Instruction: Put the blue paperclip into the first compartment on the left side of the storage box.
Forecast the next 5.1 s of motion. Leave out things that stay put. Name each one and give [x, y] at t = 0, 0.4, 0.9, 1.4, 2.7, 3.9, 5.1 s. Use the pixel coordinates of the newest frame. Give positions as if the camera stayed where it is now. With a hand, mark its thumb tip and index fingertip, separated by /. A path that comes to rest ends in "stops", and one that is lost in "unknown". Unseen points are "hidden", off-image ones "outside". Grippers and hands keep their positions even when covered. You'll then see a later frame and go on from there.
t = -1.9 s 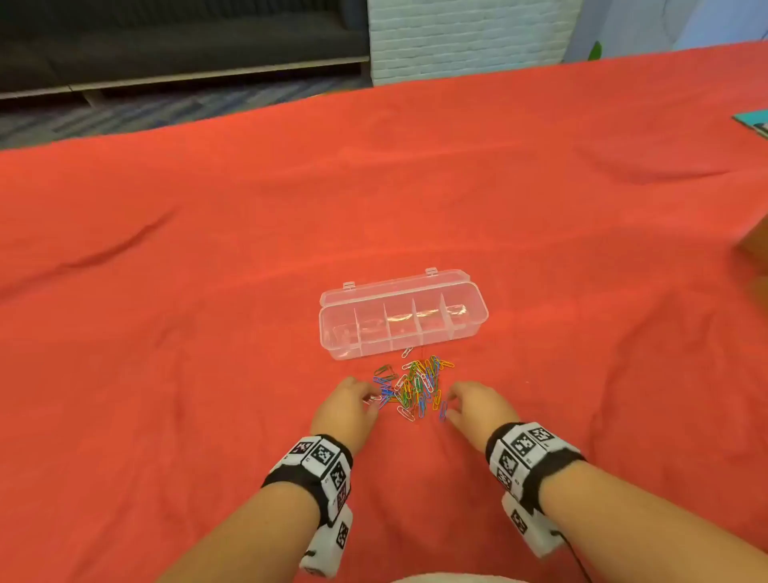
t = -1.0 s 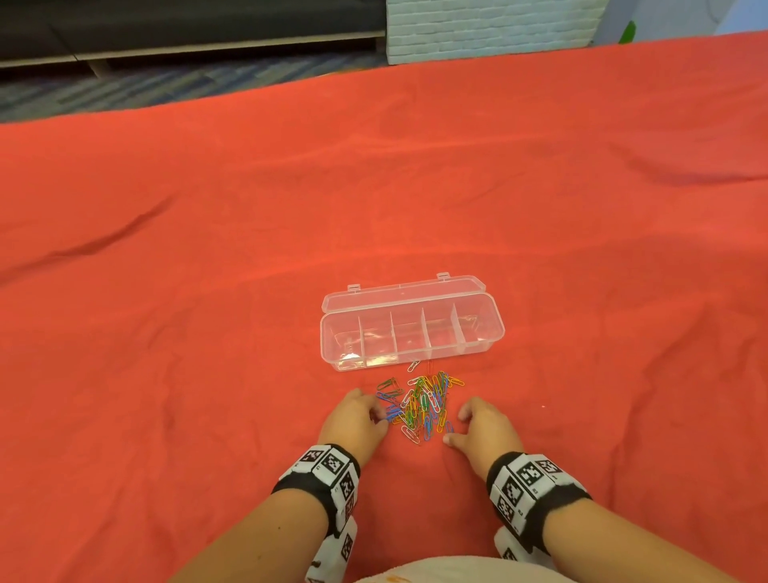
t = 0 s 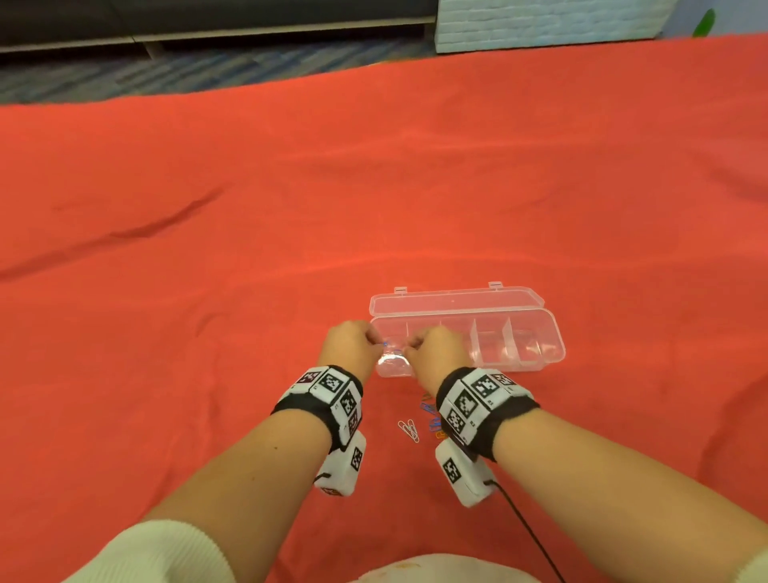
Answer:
blue paperclip: hidden hidden [438, 424] [438, 424] [431, 426] [431, 429] [384, 352]
left hand: [376, 346]/[382, 346] [387, 339]/[387, 344] [442, 419]/[446, 411] [428, 417]/[431, 410] [433, 424]/[431, 413] [428, 426]/[426, 423] [387, 341]/[387, 342]
right hand: [406, 347]/[403, 356] [416, 346]/[404, 344] [502, 424]/[489, 426] [470, 452]/[476, 441] [465, 451]/[462, 441] [470, 445]/[468, 440] [400, 342]/[401, 344]

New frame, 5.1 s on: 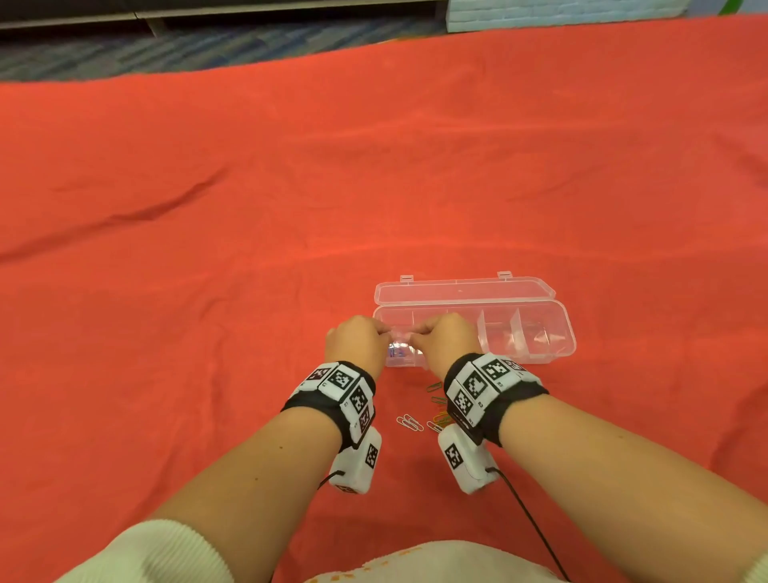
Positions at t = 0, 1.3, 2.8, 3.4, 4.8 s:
small bunch of blue paperclips: hidden hidden [478, 421] [498, 415] [518, 420]
left hand: [393, 331]/[393, 332] [474, 420]/[474, 413] [471, 432]/[458, 411] [480, 420]/[470, 403] [484, 425]/[475, 426]
right hand: [407, 332]/[407, 334] [514, 416]/[493, 395] [481, 419]/[482, 413] [496, 410]/[496, 403] [515, 417]/[512, 418]

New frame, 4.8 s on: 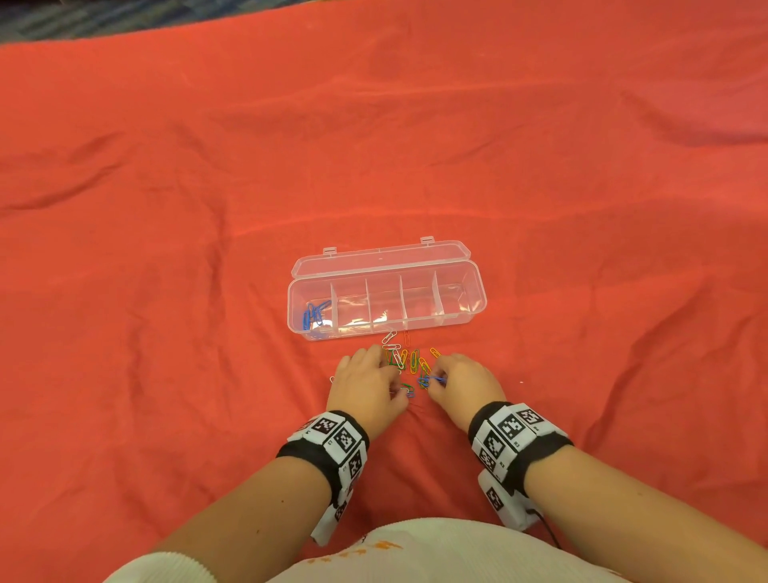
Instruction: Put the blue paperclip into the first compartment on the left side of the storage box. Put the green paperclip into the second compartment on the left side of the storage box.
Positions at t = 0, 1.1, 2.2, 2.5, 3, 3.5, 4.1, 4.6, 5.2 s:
small bunch of blue paperclips: [437, 380] [335, 307] hidden hidden hidden hidden hidden hidden hidden
blue paperclip: [409, 392] hidden [314, 312] hidden hidden hidden hidden hidden hidden
green paperclip: hidden hidden [393, 411] [393, 411] [393, 411] [393, 411] [400, 399] [399, 403] [371, 329]
green paperclip: hidden hidden [406, 385] [406, 385] [406, 385] [410, 386] [415, 380] [418, 375] [388, 341]
left hand: [404, 388]/[397, 389] [361, 378]/[362, 375] [300, 316]/[313, 307] [333, 336]/[351, 331] [367, 384]/[387, 359] [395, 399]/[403, 384] [398, 400]/[392, 393] [400, 397]/[397, 392] [366, 330]/[368, 326]
right hand: [433, 377]/[433, 378] [326, 308]/[329, 307] [429, 353]/[420, 356] [420, 363]/[401, 353] [421, 376]/[408, 359] [414, 385]/[403, 374] [409, 389]/[410, 386] [427, 374]/[412, 367] [393, 337]/[382, 332]

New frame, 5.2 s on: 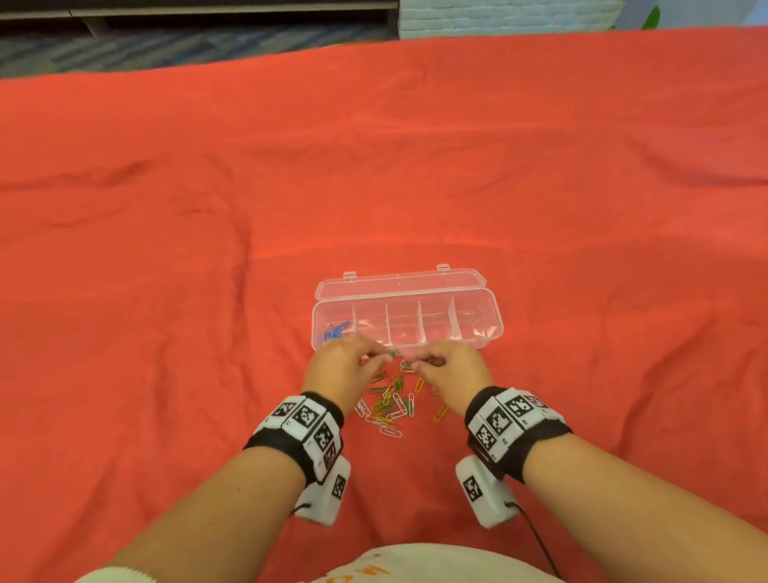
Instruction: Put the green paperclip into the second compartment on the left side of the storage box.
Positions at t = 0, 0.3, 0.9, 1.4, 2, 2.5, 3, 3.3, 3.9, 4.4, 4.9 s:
green paperclip: [394, 352] [368, 325] [374, 334] [374, 334] [374, 334] [374, 334] [374, 334] [374, 334] [374, 334] [374, 334] hidden
green paperclip: [408, 364] [387, 337] [374, 339] [362, 341] [362, 341] [362, 341] [362, 341] [362, 341] [362, 341] [362, 341] hidden
small bunch of green paperclips: hidden [375, 377] [375, 377] [380, 383] [384, 389] [383, 393] [379, 391] [379, 391] [378, 389] [386, 386] [371, 334]
green paperclip: hidden hidden hidden hidden hidden hidden hidden [402, 387] [402, 386] [402, 384] [384, 330]
left hand: [390, 353]/[391, 349] [367, 322]/[362, 326] [372, 324]/[377, 318] [377, 386]/[382, 365] [374, 390]/[377, 384] [375, 398]/[373, 386] [372, 397]/[372, 390] [368, 400]/[375, 392] [367, 387]/[379, 385] [378, 383]/[389, 380] [360, 328]/[366, 320]
right hand: [415, 360]/[404, 355] [399, 329]/[387, 326] [405, 331]/[383, 329] [419, 395]/[406, 394] [407, 405]/[403, 395] [404, 411]/[419, 411] [417, 384]/[406, 379] [410, 387]/[400, 376] [405, 398]/[400, 384] [414, 381]/[411, 379] [390, 331]/[389, 332]

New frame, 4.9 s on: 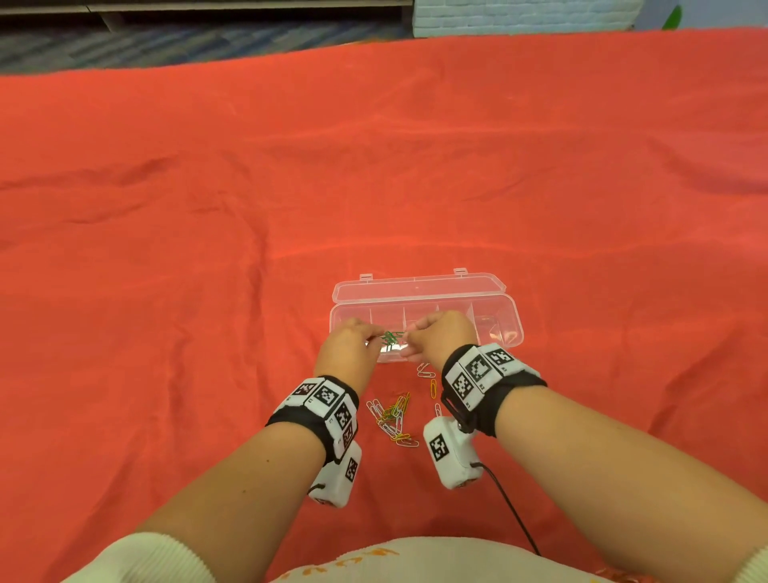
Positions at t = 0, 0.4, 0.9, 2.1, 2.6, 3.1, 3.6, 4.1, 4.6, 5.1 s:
green paperclip: hidden hidden [393, 411] [387, 402] [386, 397] [393, 395] [402, 392] [404, 386] [389, 331] [398, 341]
left hand: [378, 332]/[384, 324] [383, 334]/[393, 329] [390, 417]/[391, 402] [380, 404]/[382, 401] [379, 397]/[381, 394] [388, 393]/[390, 392] [395, 398]/[395, 397] [409, 392]/[412, 383] [385, 325]/[386, 323] [391, 334]/[405, 326]
right hand: [408, 335]/[407, 336] [411, 336]/[401, 333] [419, 413]/[394, 395] [419, 406]/[412, 402] [407, 420]/[407, 417] [420, 397]/[411, 389] [413, 395]/[408, 389] [403, 389]/[407, 388] [480, 383]/[461, 378] [457, 387]/[460, 380]

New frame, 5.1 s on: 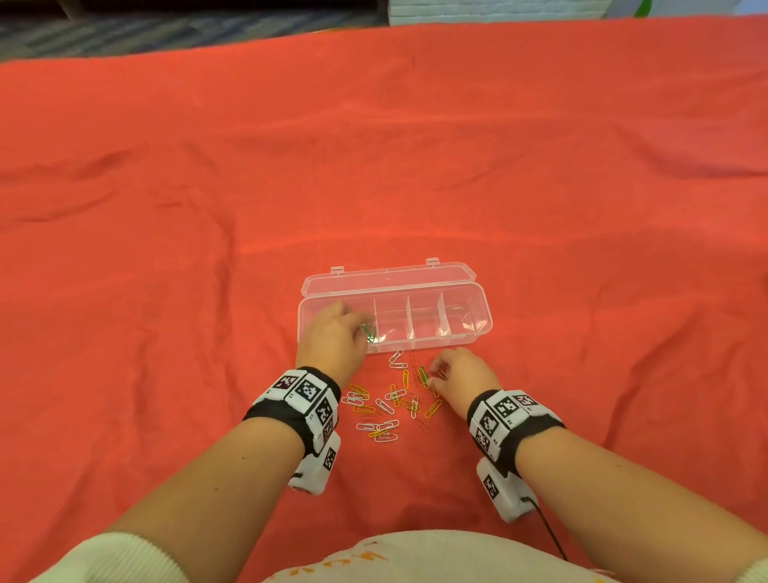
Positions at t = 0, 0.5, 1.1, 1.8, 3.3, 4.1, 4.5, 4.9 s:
green paperclip: [424, 376] [419, 384] [413, 393] [361, 322] hidden hidden hidden hidden
left hand: [360, 326]/[374, 317] [389, 402]/[404, 390] [408, 381]/[413, 375] [354, 317]/[363, 312] [359, 392]/[357, 388] [349, 398]/[361, 388] [345, 414]/[358, 407] [358, 424]/[361, 420]
right hand: [428, 377]/[432, 370] [426, 393]/[429, 388] [415, 397]/[417, 392] [430, 387]/[423, 378] [435, 389]/[428, 372] [415, 408]/[421, 386] [421, 405]/[427, 396] [427, 405]/[427, 400]

